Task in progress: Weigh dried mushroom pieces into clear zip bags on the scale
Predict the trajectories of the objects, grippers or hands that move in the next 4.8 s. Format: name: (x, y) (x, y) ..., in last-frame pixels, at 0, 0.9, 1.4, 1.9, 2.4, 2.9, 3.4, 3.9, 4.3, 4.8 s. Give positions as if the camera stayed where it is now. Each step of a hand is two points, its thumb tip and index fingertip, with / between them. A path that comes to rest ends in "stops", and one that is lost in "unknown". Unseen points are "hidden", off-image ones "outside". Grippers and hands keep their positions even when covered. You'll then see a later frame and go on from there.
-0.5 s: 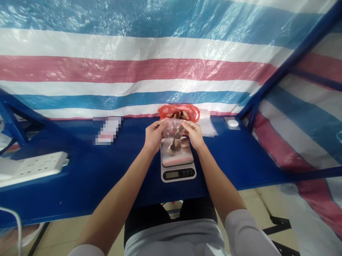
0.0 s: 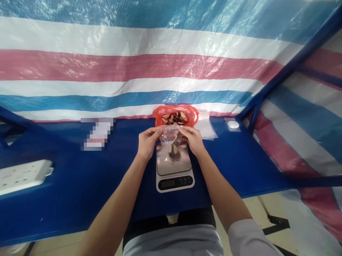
clear zip bag of dried mushroom pieces: (173, 146) (173, 146) (174, 147) (173, 147) (172, 150) (172, 150) stops
left hand: (162, 129)/(162, 131) (162, 132)/(161, 133) (164, 131)/(163, 133) (165, 132)/(163, 134) (166, 133)/(165, 135) (168, 135)/(166, 136) stops
right hand: (179, 129)/(178, 130) (180, 129)/(181, 132) (178, 129)/(179, 131) (179, 130)/(178, 132) (177, 132)/(178, 135) (176, 133)/(176, 135) (175, 135)/(175, 136) stops

